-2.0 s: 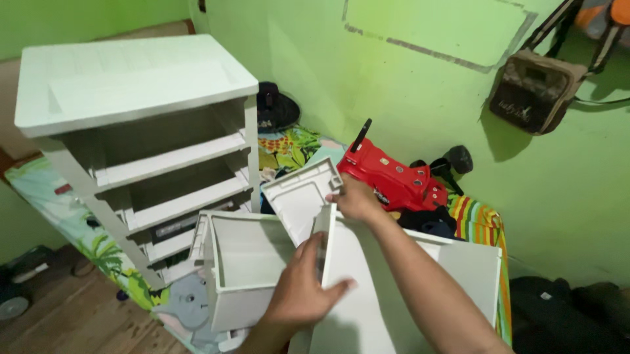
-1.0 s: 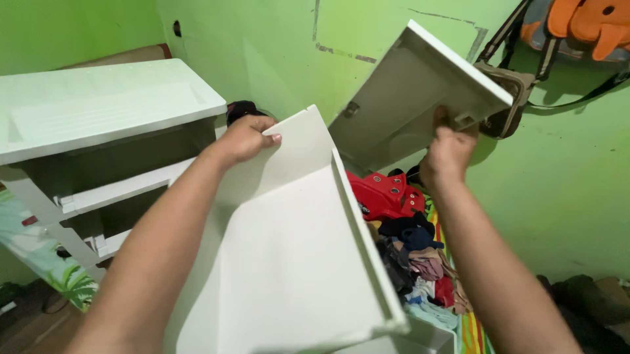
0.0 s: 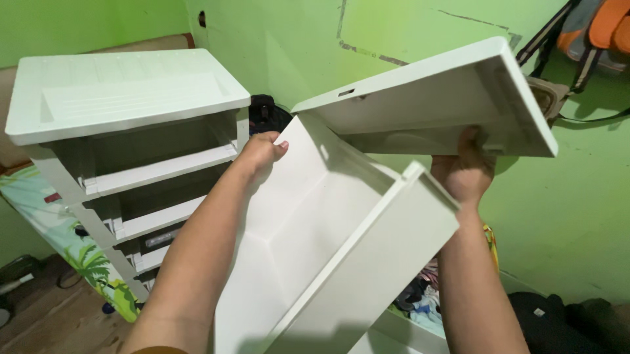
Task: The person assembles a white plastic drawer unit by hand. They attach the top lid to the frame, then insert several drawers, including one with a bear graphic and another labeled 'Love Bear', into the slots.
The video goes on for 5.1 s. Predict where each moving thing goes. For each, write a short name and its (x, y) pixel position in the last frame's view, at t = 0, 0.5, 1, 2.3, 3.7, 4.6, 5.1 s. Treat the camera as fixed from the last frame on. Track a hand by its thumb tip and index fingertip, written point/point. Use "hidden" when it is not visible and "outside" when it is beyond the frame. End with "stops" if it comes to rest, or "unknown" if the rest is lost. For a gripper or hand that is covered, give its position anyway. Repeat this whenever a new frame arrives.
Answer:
white plastic drawer body: (320, 246) (325, 247) (337, 257) (339, 271) (361, 275) (317, 273) (327, 274)
white 'Love Bear' drawer front panel: (428, 108) (414, 137) (394, 160) (377, 186) (381, 176) (319, 174) (318, 173)
left hand: (289, 144)/(293, 145) (287, 152)/(291, 149) (283, 184)/(285, 182) (276, 202)/(279, 196) (326, 212)/(322, 154) (254, 202)/(261, 171) (294, 209)/(276, 172)
right hand: (474, 128)/(481, 109) (467, 157)/(468, 139) (458, 168)/(429, 164) (434, 189)/(416, 178) (444, 178)/(394, 175) (352, 195)/(363, 186) (340, 203)/(344, 188)

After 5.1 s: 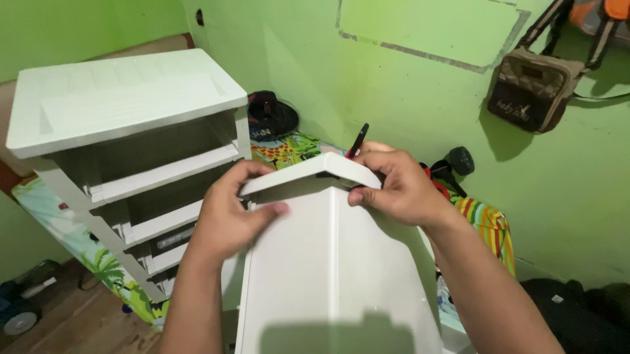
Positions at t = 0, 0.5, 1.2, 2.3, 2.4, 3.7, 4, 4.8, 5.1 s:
white plastic drawer body: (335, 275) (346, 272) (352, 274) (330, 296) (328, 297) (322, 311) (326, 315) (340, 258) (322, 268)
white 'Love Bear' drawer front panel: (320, 170) (335, 180) (319, 187) (341, 187) (339, 189) (346, 202) (353, 207) (331, 132) (317, 164)
left hand: (297, 209)/(277, 171) (284, 196)/(270, 174) (235, 246)/(231, 202) (339, 214)/(329, 198) (337, 217)/(329, 198) (339, 232)/(340, 212) (349, 235)/(349, 216) (279, 170)/(295, 157) (258, 200)/(269, 145)
right hand: (345, 201)/(349, 184) (416, 191)/(405, 142) (413, 174)/(405, 147) (347, 201)/(349, 185) (345, 203)/(349, 184) (348, 222)/(356, 198) (352, 224)/(363, 202) (398, 158)/(379, 138) (374, 174)/(365, 171)

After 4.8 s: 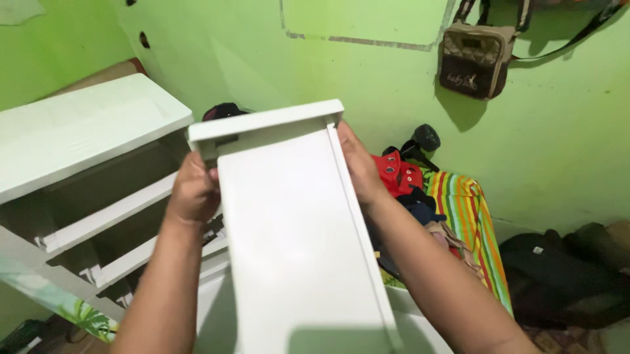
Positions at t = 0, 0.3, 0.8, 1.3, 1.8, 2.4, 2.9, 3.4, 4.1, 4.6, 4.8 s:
white plastic drawer body: (300, 246) (280, 260) (287, 277) (291, 270) (297, 246) (315, 179) (263, 214) (274, 250) (115, 221) (108, 201) (111, 203)
white 'Love Bear' drawer front panel: (268, 124) (257, 159) (271, 158) (271, 173) (273, 133) (348, 91) (338, 193) (293, 247) (167, 271) (165, 247) (160, 244)
left hand: (222, 172)/(238, 156) (193, 206)/(200, 149) (285, 182)/(270, 163) (209, 162)/(214, 149) (150, 132)/(160, 136) (306, 203)/(257, 146) (280, 153)/(289, 133) (207, 230)/(234, 199) outside outside (2, 281)/outside
right hand: (337, 137)/(318, 122) (315, 157)/(305, 156) (292, 174)/(284, 159) (344, 198)/(333, 166) (382, 161)/(373, 156) (425, 124)/(426, 122) (355, 220)/(367, 184) (393, 179)/(375, 179) (267, 178)/(266, 165) (249, 168)/(252, 155) (242, 169)/(243, 155)

